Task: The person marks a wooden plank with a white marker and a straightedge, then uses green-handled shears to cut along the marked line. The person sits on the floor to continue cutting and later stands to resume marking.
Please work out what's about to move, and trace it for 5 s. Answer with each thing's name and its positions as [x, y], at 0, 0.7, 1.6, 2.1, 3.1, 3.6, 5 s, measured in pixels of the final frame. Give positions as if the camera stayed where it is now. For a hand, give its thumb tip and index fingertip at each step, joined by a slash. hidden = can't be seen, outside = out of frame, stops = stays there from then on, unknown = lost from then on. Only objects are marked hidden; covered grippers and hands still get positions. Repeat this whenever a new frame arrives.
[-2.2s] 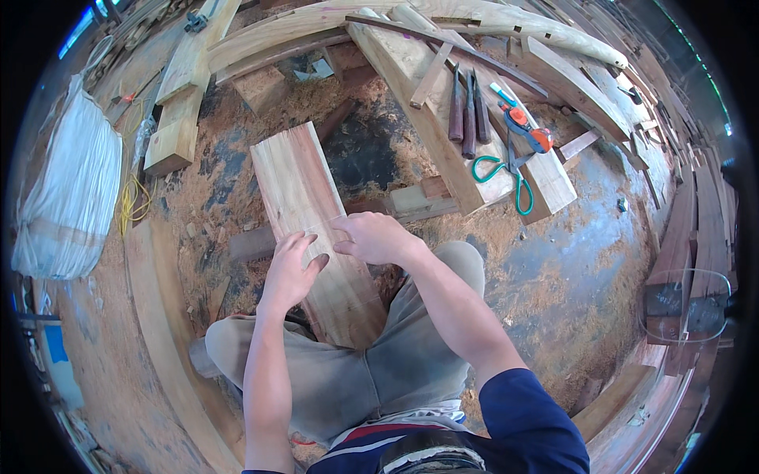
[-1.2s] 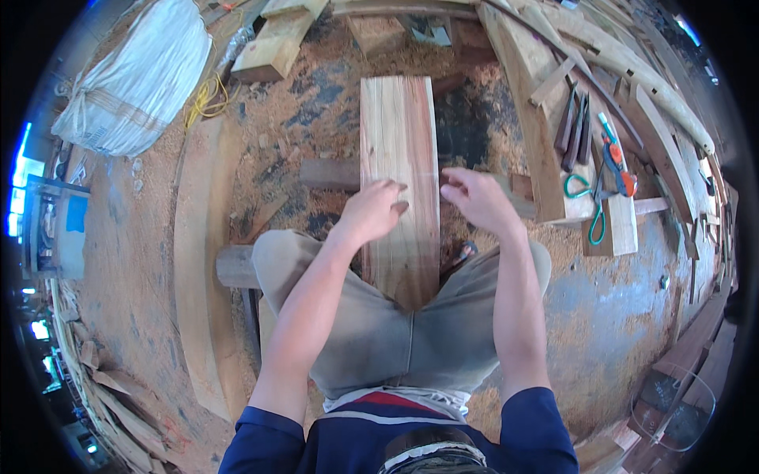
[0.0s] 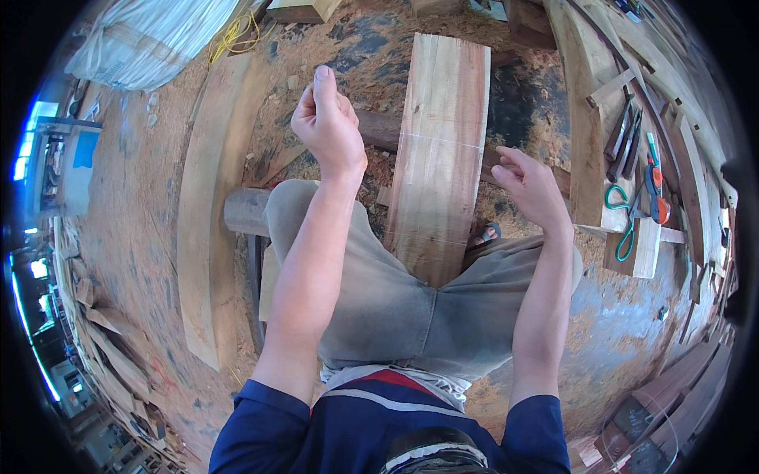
left hand: [322, 69]/[333, 113] [328, 70]/[340, 111] [330, 71]/[342, 109] [333, 72]/[345, 110] [336, 72]/[345, 112] [341, 72]/[349, 111] [350, 77]/[359, 114]

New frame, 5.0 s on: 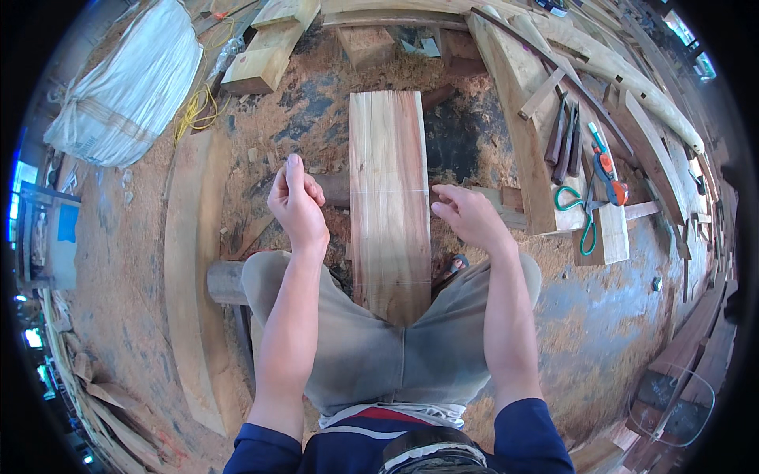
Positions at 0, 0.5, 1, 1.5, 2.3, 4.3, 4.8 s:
left hand: [290, 156]/[303, 188] [297, 157]/[308, 188] [299, 156]/[310, 188] [300, 155]/[311, 186] [328, 157]/[332, 171] [411, 260]/[388, 204] unknown

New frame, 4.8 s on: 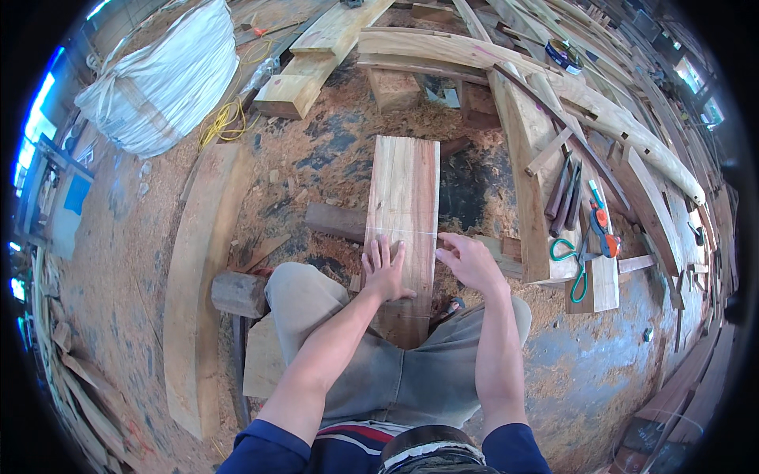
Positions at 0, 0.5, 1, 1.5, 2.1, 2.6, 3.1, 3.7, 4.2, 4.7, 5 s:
thick wooden plank with white lines: [404, 237] [404, 237] [404, 237] [404, 237] [404, 237] [404, 237] [404, 237] [404, 237] [395, 269] [406, 254] [420, 253]
right hand: [441, 252]/[443, 235] [442, 252]/[445, 235] [438, 248]/[439, 235] [448, 246]/[448, 236] [461, 244]/[460, 231] [460, 237]/[464, 230] [468, 218]/[469, 217] [443, 308]/[441, 317] [424, 317]/[411, 333] [450, 324]/[433, 340] [435, 328]/[431, 342]

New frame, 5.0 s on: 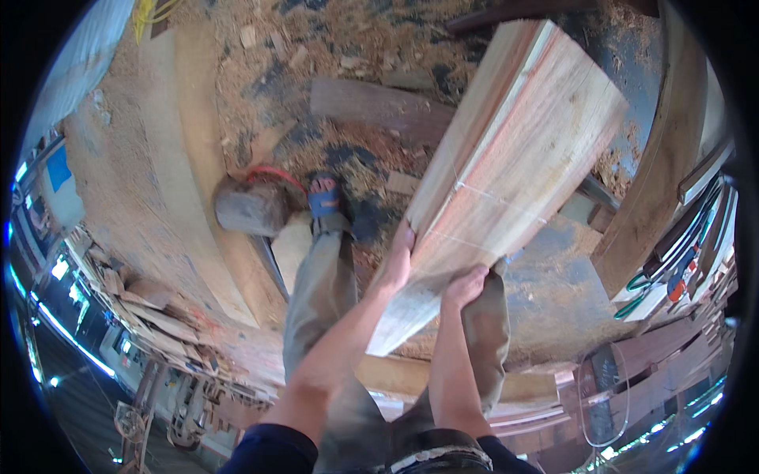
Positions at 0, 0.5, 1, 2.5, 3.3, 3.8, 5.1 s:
thick wooden plank with white lines: [492, 190] [491, 185] [491, 179] [432, 163] stops
green-handled shears: [643, 290] [643, 290] [643, 290] [643, 290] [642, 284] [619, 310] [459, 307]
left hand: [404, 229]/[412, 219] [411, 272]/[394, 254] [403, 275]/[390, 265] [434, 279]/[411, 245] [453, 273]/[458, 268] [459, 270]/[462, 263] [470, 282]/[481, 308]
right hand: [483, 265]/[475, 264] [483, 258]/[461, 253] [465, 252]/[443, 248] [520, 304]/[512, 297] [637, 298]/[634, 308] [613, 323]/[612, 325] [497, 335]/[500, 315]

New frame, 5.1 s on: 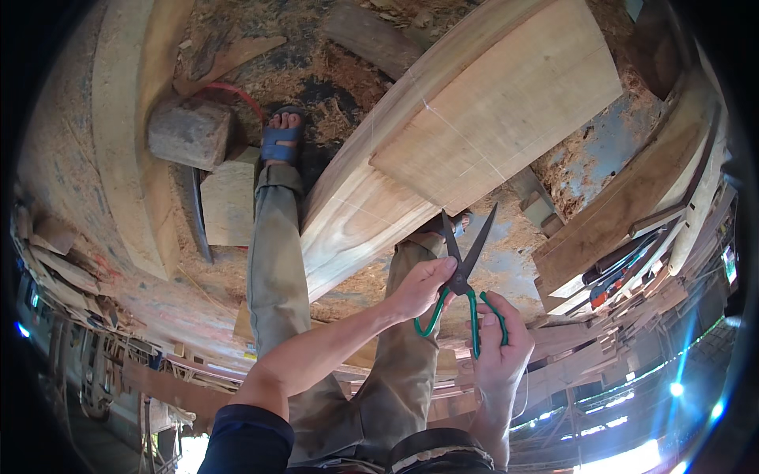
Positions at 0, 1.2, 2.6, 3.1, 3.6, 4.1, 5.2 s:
green-handled shears: [458, 284] [467, 259] [479, 250] [474, 249] [474, 258] [471, 252] [478, 244]
left hand: [453, 259]/[457, 285] [465, 234]/[469, 274] [468, 231]/[473, 273] [463, 231]/[469, 271] [471, 244]/[474, 277] [471, 259]/[467, 288] [476, 248]/[471, 282]
right hand: [491, 314]/[489, 296] [494, 327]/[542, 280] [500, 323]/[542, 250] [548, 368]/[576, 277] [520, 254]/[525, 227] [510, 249]/[504, 239] [523, 224]/[514, 220]

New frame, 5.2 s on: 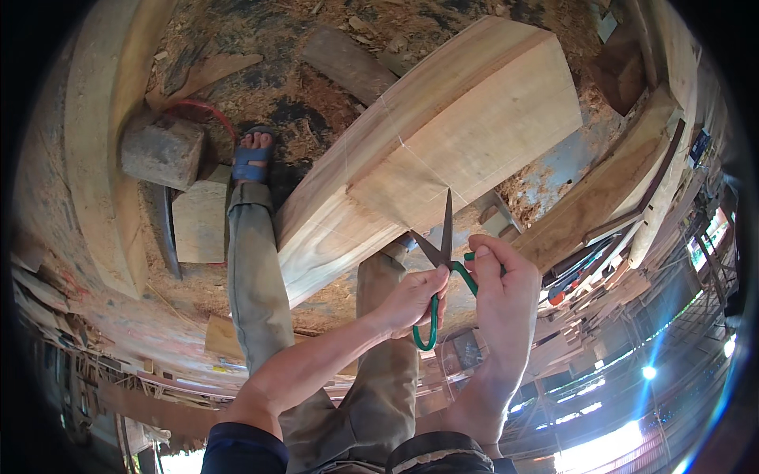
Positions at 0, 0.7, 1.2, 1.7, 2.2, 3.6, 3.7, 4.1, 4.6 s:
green-handled shears: [446, 265] [442, 261] [443, 261] [425, 258] [392, 262] [381, 287] [382, 285] [410, 275] [402, 285]
left hand: [442, 265]/[438, 294] [429, 260]/[443, 275] [391, 242]/[404, 251] [381, 237]/[402, 246] [343, 232]/[367, 236] [369, 254]/[374, 260] [366, 250]/[373, 257] [372, 241]/[386, 244] [390, 253]/[406, 253]
right hand: [485, 248]/[477, 242] [429, 252]/[433, 242] [435, 249]/[430, 243] [416, 245]/[422, 236] [388, 268]/[405, 236] [393, 295]/[386, 259] [390, 292]/[386, 255] [396, 272]/[407, 239] [402, 288]/[406, 250]

